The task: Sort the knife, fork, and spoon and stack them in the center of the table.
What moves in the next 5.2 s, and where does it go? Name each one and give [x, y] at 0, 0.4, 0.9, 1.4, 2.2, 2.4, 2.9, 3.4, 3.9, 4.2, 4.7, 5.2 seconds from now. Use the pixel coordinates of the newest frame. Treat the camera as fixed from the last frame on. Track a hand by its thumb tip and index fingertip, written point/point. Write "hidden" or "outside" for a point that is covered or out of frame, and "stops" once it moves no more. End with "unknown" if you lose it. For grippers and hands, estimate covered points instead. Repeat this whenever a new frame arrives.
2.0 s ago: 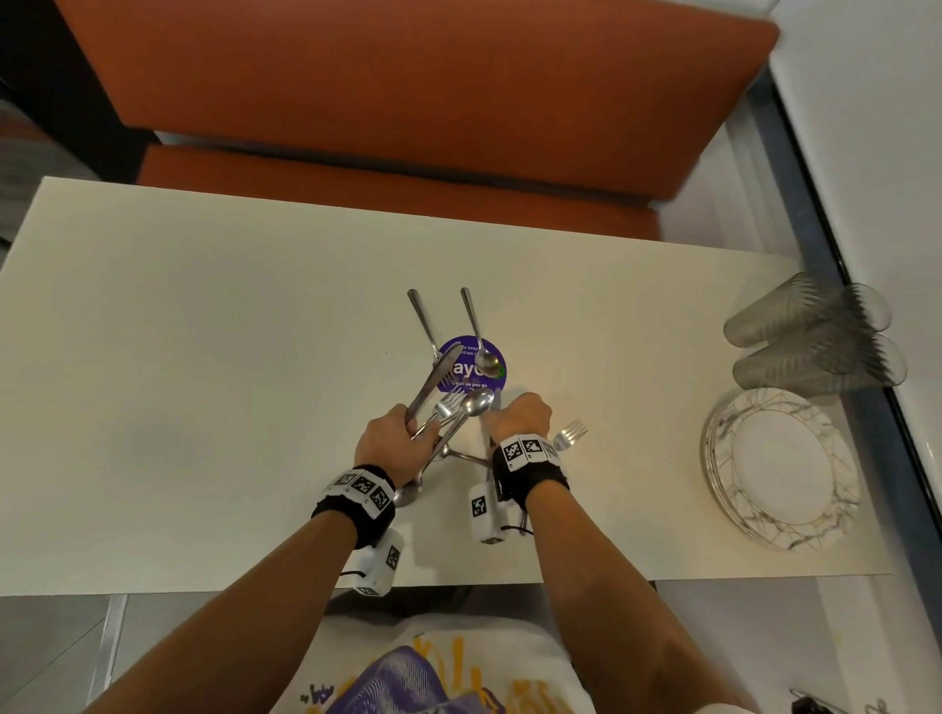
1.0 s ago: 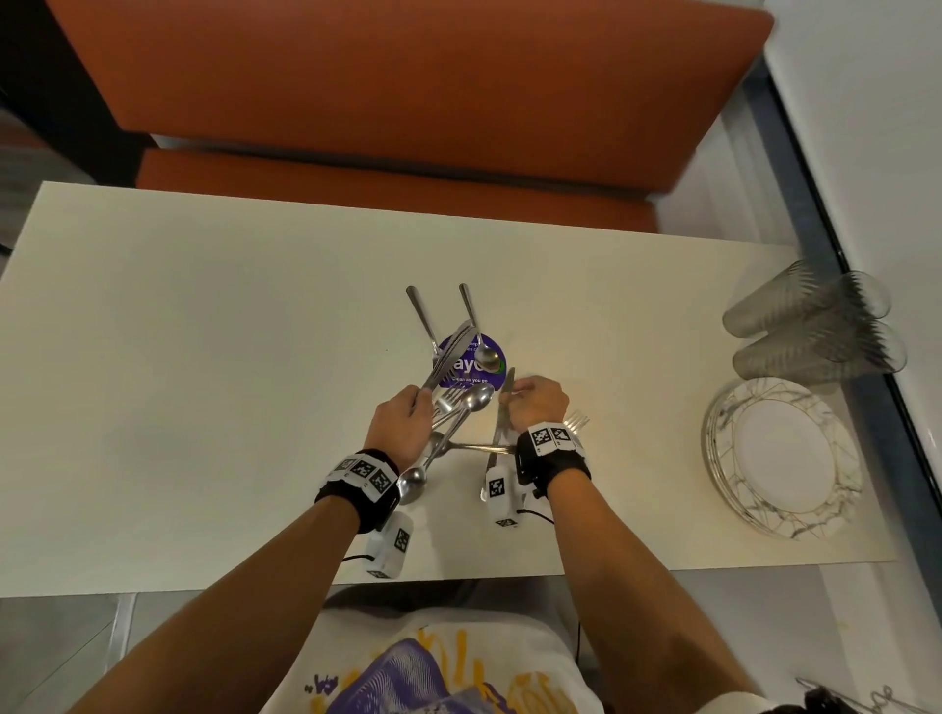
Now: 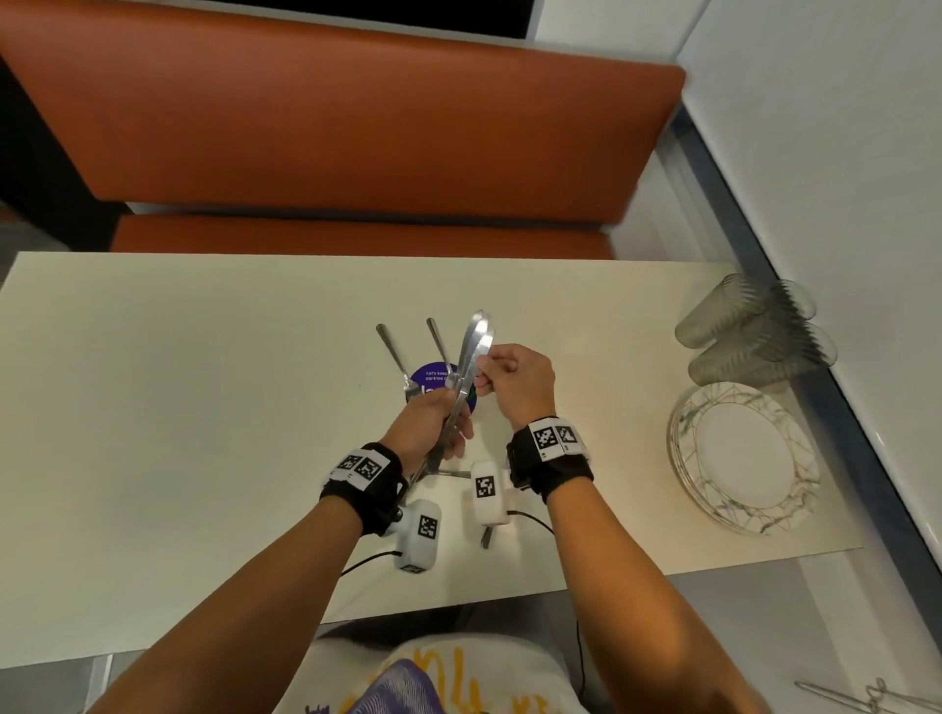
bunch of silver table knives: [462, 377] [457, 384] [440, 403] [402, 356] [392, 349] [392, 349] [372, 343] [415, 354] [418, 359] [427, 364] [446, 360] [442, 358]
silver table knife: [468, 368] [457, 384] [443, 404] hidden hidden hidden hidden hidden hidden hidden hidden hidden
silver spoon: [442, 349] [442, 349] [442, 349] [442, 349] [481, 378] [488, 394] [511, 393] stops
silver fork: [399, 361] [399, 361] [399, 361] [399, 361] [399, 361] [399, 361] [362, 385] [336, 423] stops
left hand: [452, 396]/[467, 415] [446, 400]/[454, 428] [436, 408]/[439, 442] [384, 393]/[387, 413] [379, 376]/[374, 406] [376, 376]/[374, 405] [362, 369]/[360, 400] [399, 368]/[388, 399] [397, 380]/[397, 376] [396, 378]/[401, 376] [408, 375]/[412, 368] [408, 368]/[407, 369]
right hand: [485, 361]/[482, 359] [471, 358]/[487, 339] [465, 350]/[464, 341] [459, 326]/[451, 324] [489, 398]/[479, 391] [484, 390]/[477, 388] [386, 416]/[373, 397] [446, 334]/[440, 331] [465, 340]/[455, 341] [472, 360]/[464, 363] [480, 376]/[480, 361] [479, 371]/[478, 361]

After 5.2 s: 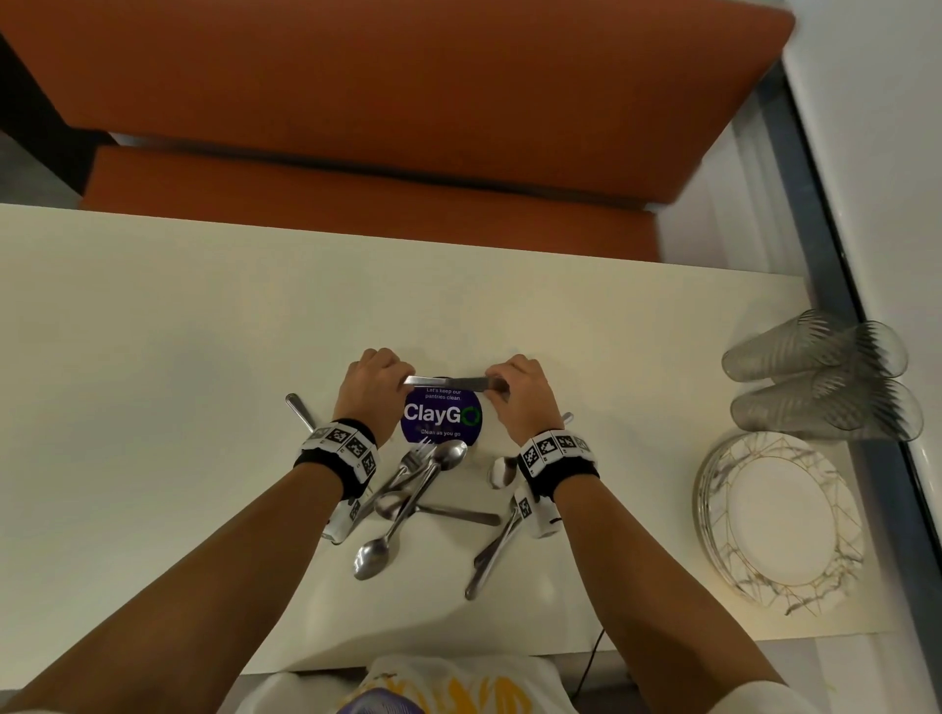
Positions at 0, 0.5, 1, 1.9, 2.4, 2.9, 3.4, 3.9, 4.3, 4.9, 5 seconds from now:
bunch of silver table knives: [446, 383] [446, 384] [424, 397] stops
silver spoon: [527, 452] [527, 452] [527, 452] [527, 452] [527, 452] [517, 475] [509, 409] [439, 436] [401, 461] hidden hidden
silver spoon: [425, 480] [425, 480] [425, 484] [443, 415] [442, 413] [437, 415] [438, 391] [434, 417] [409, 436] [351, 450] [349, 451]
silver spoon: [439, 511] [439, 511] [439, 511] [439, 511] [439, 511] [439, 511] [439, 511] [439, 511] [439, 511] [413, 508] [412, 507]
left hand: [406, 383]/[406, 383] [402, 390]/[401, 377] [423, 462]/[407, 444] [445, 415]/[448, 417] [434, 421]/[452, 433] [430, 422]/[445, 436] [434, 400]/[451, 412] [427, 420]/[449, 428] [402, 431]/[424, 444] [345, 458]/[363, 470] [344, 458]/[360, 470]
right hand: [488, 392]/[489, 380] [487, 392]/[490, 377] [453, 445]/[460, 439] [489, 381]/[479, 378] [543, 414]/[527, 409] [530, 454]/[516, 456] [508, 398]/[508, 391] [465, 397]/[472, 392] [438, 387]/[439, 385] [403, 504]/[395, 491] [404, 500]/[396, 493]

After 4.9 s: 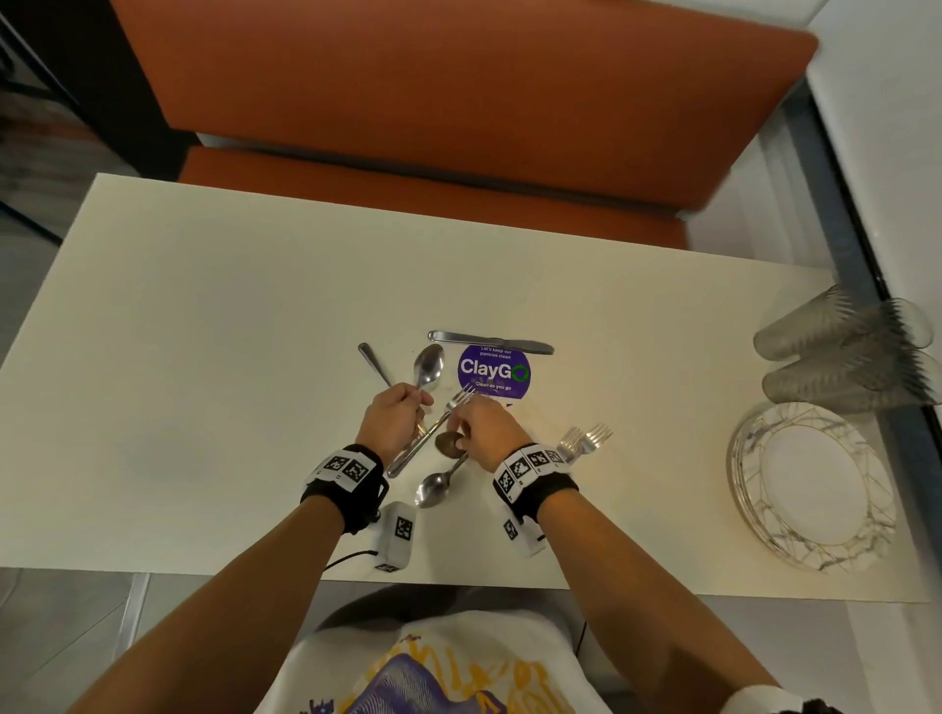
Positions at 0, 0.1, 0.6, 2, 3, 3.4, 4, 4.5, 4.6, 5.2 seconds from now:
silver spoon: [417, 392] [413, 393] [422, 397] [464, 425] [469, 377] [514, 351] [535, 309] [541, 310] [541, 312] [531, 316]
silver spoon: [467, 452] [466, 450] [489, 411] [452, 400] hidden hidden hidden hidden hidden hidden
silver spoon: [453, 468] [453, 468] [453, 468] [453, 468] [494, 390] [487, 364] [497, 346] hidden hidden hidden
left hand: [413, 395]/[429, 406] [412, 395]/[426, 406] [416, 397]/[433, 406] [443, 412]/[456, 420] [448, 372]/[466, 385] [478, 361]/[495, 371] [491, 359]/[490, 354] [472, 360]/[477, 358] [473, 361]/[475, 358] [464, 368]/[465, 356]
right hand: [460, 443]/[453, 432] [461, 440]/[454, 432] [479, 388]/[479, 379] [489, 398]/[484, 396] [508, 367]/[504, 360] [504, 342]/[517, 327] [535, 326]/[531, 323] [554, 370]/[549, 370] [549, 372]/[545, 370] [544, 362]/[547, 369]

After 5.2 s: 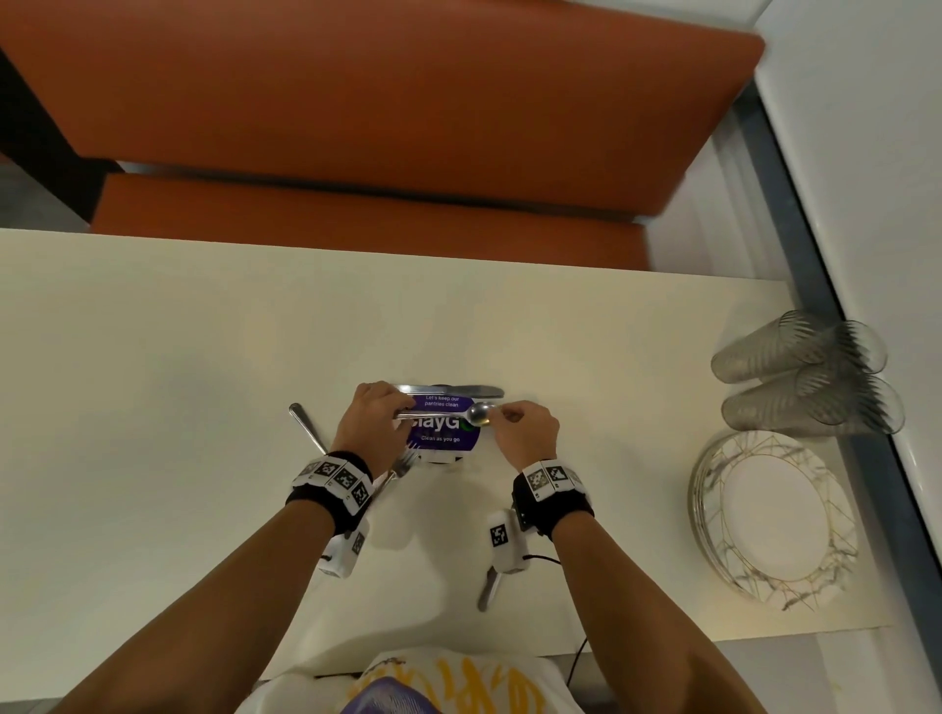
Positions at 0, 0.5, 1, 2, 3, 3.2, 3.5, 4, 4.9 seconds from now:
silver fork: [319, 443] [319, 443] [319, 443] [319, 443] [386, 458] [417, 458] [419, 463] [421, 462] hidden
silver fork: [396, 473] [396, 473] [395, 488] [315, 425] [382, 445] [406, 447] [419, 455] [425, 451] [471, 456]
silver fork: [539, 502] [539, 502] [539, 502] [539, 502] [539, 502] [539, 502] [539, 502] [539, 502] [516, 542]
left hand: [407, 423]/[408, 409] [356, 444]/[366, 434] [346, 454]/[360, 446] [301, 442]/[325, 452] [362, 453]/[380, 466] [399, 457]/[406, 485] [407, 457]/[424, 477] [420, 453]/[438, 475] [467, 469]/[478, 491]
right hand: [492, 411]/[496, 418] [415, 451]/[424, 436] [429, 455]/[433, 448] [369, 448]/[368, 442] [399, 473]/[389, 467] [425, 453]/[429, 435] [432, 446]/[447, 417] [435, 436]/[455, 417] [535, 498]/[536, 488]

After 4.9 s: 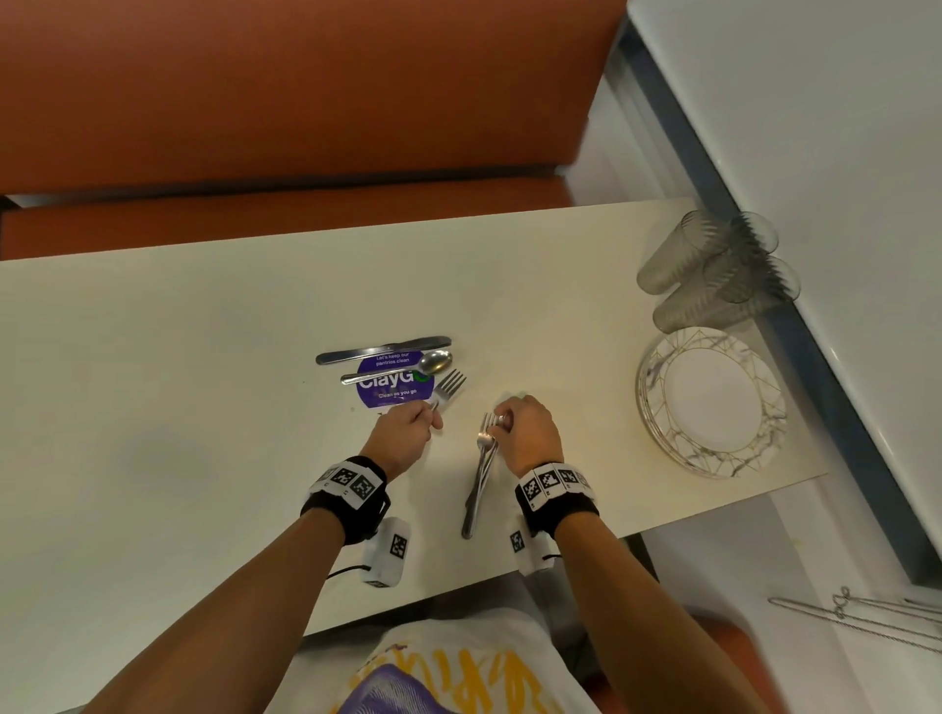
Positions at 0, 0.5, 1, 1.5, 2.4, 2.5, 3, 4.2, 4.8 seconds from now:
silver fork: [431, 406] [429, 398] [419, 382] [435, 407] [439, 391] [436, 394] [426, 376] [415, 401] [400, 396]
silver fork: [478, 476] [478, 476] [458, 405] [439, 410] hidden hidden hidden hidden hidden
silver fork: [484, 468] [491, 450] [475, 436] [475, 436] [475, 436] [475, 436] [452, 436] [418, 394] hidden
left hand: [426, 412]/[439, 429] [425, 406]/[440, 421] [412, 389]/[430, 401] [431, 396]/[456, 407] [426, 404]/[437, 419] [429, 409]/[430, 421] [421, 388]/[421, 412] [416, 412]/[416, 426] [379, 401]/[381, 390]
right hand: [496, 428]/[496, 419] [489, 400]/[490, 392] [487, 360]/[490, 353] [465, 358]/[469, 350] [518, 362]/[503, 350] [529, 371]/[522, 362] [499, 408]/[495, 406] [448, 363]/[447, 361] [445, 382]/[448, 380]

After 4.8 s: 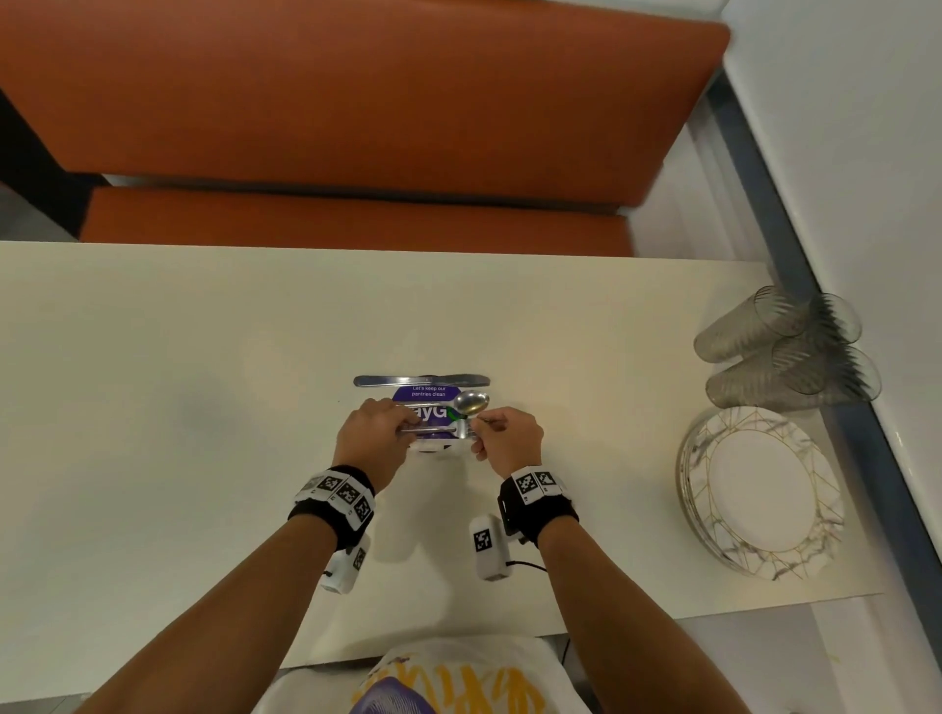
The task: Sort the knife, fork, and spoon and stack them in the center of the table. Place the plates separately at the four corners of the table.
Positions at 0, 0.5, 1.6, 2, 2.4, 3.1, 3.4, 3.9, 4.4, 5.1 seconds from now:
silver fork: [430, 430] [430, 427] [409, 425] [409, 425] [409, 425] [409, 425] hidden hidden hidden hidden
white marble-patterned plate: [764, 490] [764, 490] [764, 490] [750, 486] [730, 486] [558, 433] [527, 402] [537, 348] [585, 324] [557, 335]
stack of white marble-patterned plates: [760, 495] [760, 495] [760, 495] [750, 490] [731, 490] [557, 442] [522, 415] [477, 396] [411, 382] [407, 393]
left hand: [409, 434]/[413, 422] [407, 439]/[411, 425] [627, 432]/[634, 430] [727, 438]/[693, 410] [712, 460]/[679, 423] [508, 395]/[498, 401] [460, 361]/[461, 373] [410, 351]/[395, 362] [341, 383]/[345, 384] [341, 395]/[339, 400]
right hand: [478, 425]/[481, 423] [473, 418]/[479, 422] [729, 471]/[716, 459] [820, 478]/[820, 461] [798, 478]/[817, 462] [628, 417]/[646, 404] [601, 387]/[615, 374] [627, 341]/[623, 337] [648, 347]/[658, 340] [616, 357]/[632, 352]

